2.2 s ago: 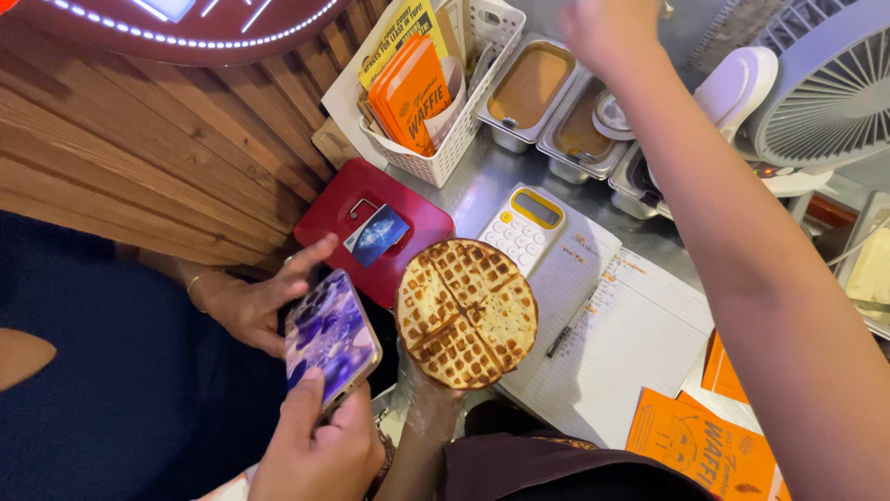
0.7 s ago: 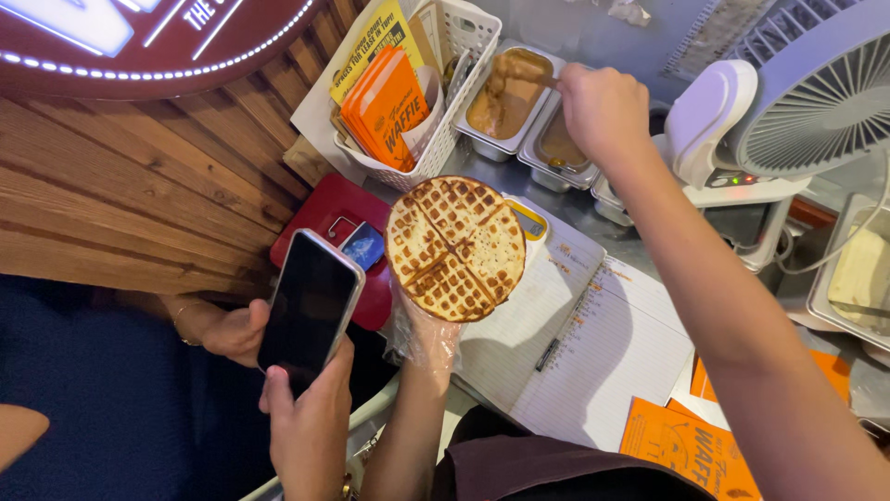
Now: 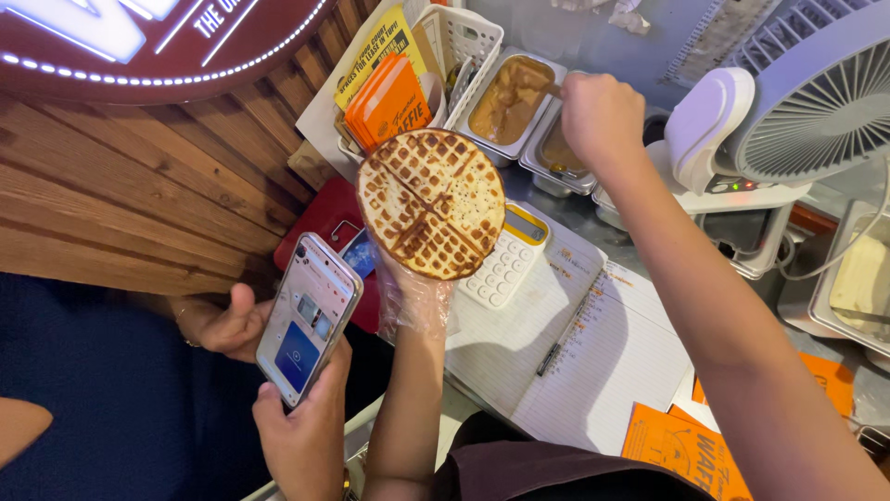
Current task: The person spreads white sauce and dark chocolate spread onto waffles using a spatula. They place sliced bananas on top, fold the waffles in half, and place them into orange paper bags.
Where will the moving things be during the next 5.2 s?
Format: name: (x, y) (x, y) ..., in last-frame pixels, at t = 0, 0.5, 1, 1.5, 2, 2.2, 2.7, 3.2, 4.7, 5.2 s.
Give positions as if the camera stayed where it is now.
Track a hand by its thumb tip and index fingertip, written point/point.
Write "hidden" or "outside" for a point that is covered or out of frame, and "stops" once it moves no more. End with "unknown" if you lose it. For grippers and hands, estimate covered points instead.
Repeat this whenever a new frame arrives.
round waffle: (431, 203) (420, 154) (434, 144) (468, 153) (664, 332) (791, 425) outside outside outside outside
spatula with peanut butter: (544, 86) (548, 100) (523, 107) (575, 171) (741, 369) outside outside outside outside outside
left hand: (251, 388)/(307, 320) (267, 398)/(313, 349) (370, 160)/(413, 126) (372, 167)/(435, 118) (577, 322)/(645, 274) (709, 394)/(766, 356) outside outside outside outside
right hand: (568, 102)/(567, 100) (569, 105)/(563, 115) (551, 122)/(539, 132) (613, 192)/(623, 204) (772, 447)/(782, 408) outside outside outside outside outside

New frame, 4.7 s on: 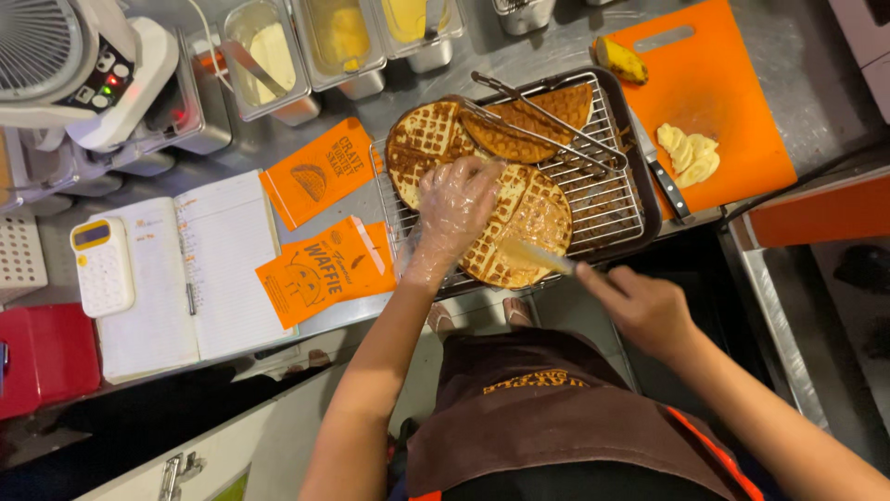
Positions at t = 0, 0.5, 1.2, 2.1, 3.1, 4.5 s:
spatula with peanut butter: (551, 260) (578, 249) (562, 265) (564, 282) (550, 287) (609, 241)
right hand: (609, 280)/(583, 255) (615, 276)/(608, 255) (593, 307)/(587, 285) (615, 327)/(595, 298) (582, 321)/(571, 296) (639, 270)/(632, 263)

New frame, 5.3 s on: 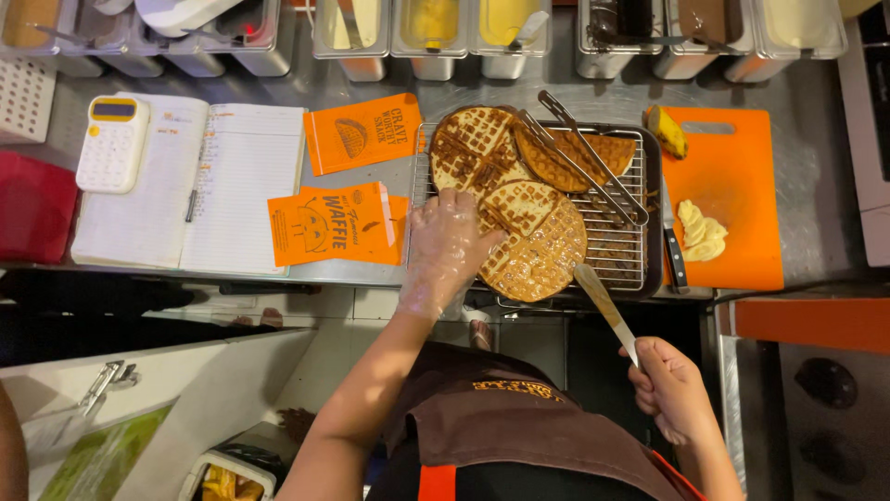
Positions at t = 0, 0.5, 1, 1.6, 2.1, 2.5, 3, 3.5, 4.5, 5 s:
round waffle: (527, 241) (515, 223) (501, 247) (501, 247) (501, 247) (501, 247) (501, 247) (501, 247) (480, 253) (482, 248)
spatula with peanut butter: (612, 317) (614, 290) (544, 201) outside outside outside hidden hidden hidden hidden
metal tongs: (587, 160) (587, 160) (587, 160) hidden hidden hidden hidden (549, 177) (584, 241) (553, 252)
left hand: (501, 236)/(470, 204) (512, 204)/(522, 176) (394, 215)/(390, 191) (21, 345)/(42, 336) outside (29, 301)/(40, 293) (147, 280)/(158, 274) (471, 221)/(468, 210) (470, 216)/(479, 208) (469, 203)/(481, 200)
right hand: (643, 344)/(625, 354) (653, 309)/(633, 320) (576, 216)/(556, 220) outside outside unknown

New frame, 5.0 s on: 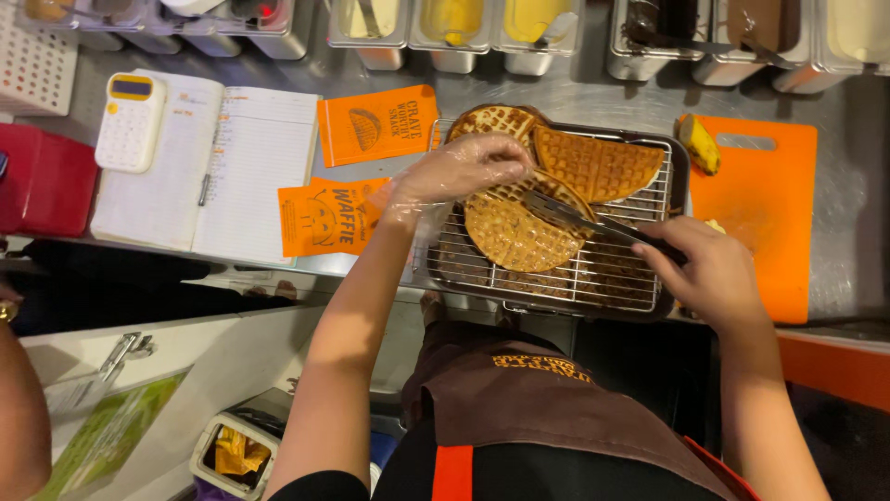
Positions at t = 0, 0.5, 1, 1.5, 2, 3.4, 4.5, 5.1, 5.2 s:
round waffle: (528, 220) (466, 155) (376, 176) (376, 179) (439, 190) (451, 199) (468, 176) (529, 152) (560, 133)
metal tongs: (605, 227) (538, 172) (494, 173) (732, 51) (729, 103) (765, 113) stops
spatula with dark chocolate: (674, 43) (674, 43) (674, 43) (674, 43) (674, 43) (674, 43) outside outside outside
left hand: (520, 169)/(529, 168) (413, 168)/(425, 144) (334, 186)/(364, 152) (305, 177)/(356, 138) (388, 187)/(426, 161) (391, 184)/(445, 160) (450, 255)/(442, 223) (477, 148)/(509, 145) (501, 110)/(544, 112)
right hand: (641, 252)/(651, 233) (570, 206)/(566, 213) (535, 200)/(529, 196) (745, 131)/(749, 123) (759, 145)/(770, 128) (590, 415)/(526, 382) outside outside outside

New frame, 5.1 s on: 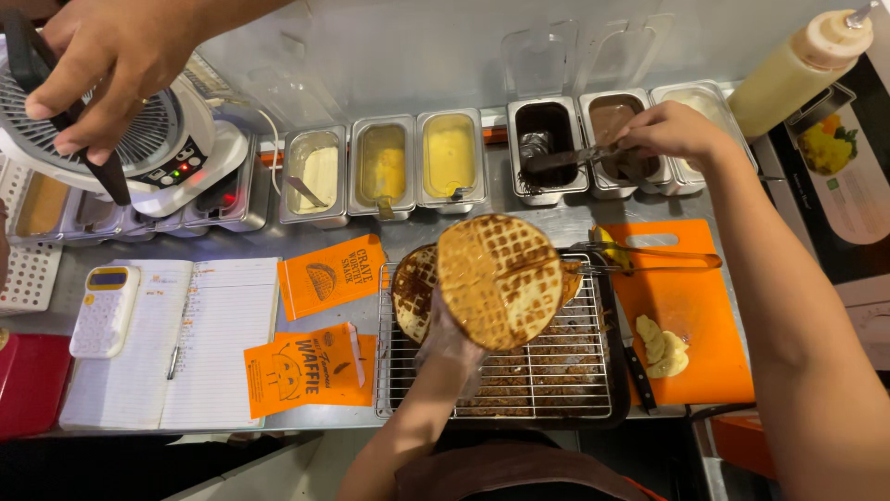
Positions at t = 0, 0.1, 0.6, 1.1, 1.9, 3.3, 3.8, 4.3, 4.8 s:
round waffle: (499, 281) (521, 265) (535, 234) (528, 322) (532, 312) (525, 318) stops
spatula with dark chocolate: (584, 154) (593, 145) (625, 151) (576, 339) (582, 331) (583, 345) (590, 323) (579, 326) (557, 356)
left hand: (452, 285)/(480, 277) (467, 253)/(504, 248) (483, 210)/(521, 209) (502, 265)/(517, 273) (520, 377)/(539, 354) (505, 384)/(523, 367) (501, 391)/(526, 368) (503, 385)/(524, 371) (506, 382)/(519, 369)
right hand: (625, 137)/(617, 141) (643, 134)/(635, 137) (680, 163)/(665, 161) (623, 390)/(610, 362) (623, 379)/(611, 350) (636, 399)/(617, 370) (629, 371)/(612, 340) (615, 375)/(606, 347) (597, 410)/(585, 379)

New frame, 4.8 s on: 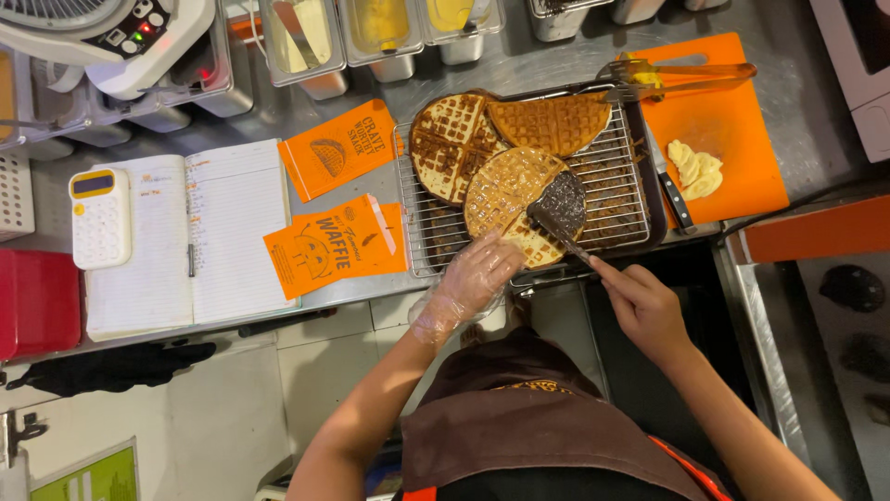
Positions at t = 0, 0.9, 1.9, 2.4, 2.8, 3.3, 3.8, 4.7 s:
round waffle: (524, 207) (541, 196) (537, 190) (541, 188) (543, 186) (538, 184) (539, 189) (532, 194)
spatula with dark chocolate: (563, 237) (598, 265) (602, 244) (596, 219) (576, 219) (541, 250) (542, 253) (589, 281)
left hand: (510, 270)/(523, 255) (505, 261)/(520, 250) (507, 256)/(516, 246) (507, 258)/(515, 244) (507, 257)/(515, 244) (498, 260)/(504, 250) (491, 253)/(498, 247) (479, 250)/(481, 241)
right hand: (605, 284)/(593, 256) (644, 319)/(623, 285) (645, 280)/(631, 285) (617, 274)/(618, 249) (607, 265)/(605, 239) (587, 299)/(568, 264) (595, 307)/(578, 272) (616, 308)/(610, 291)

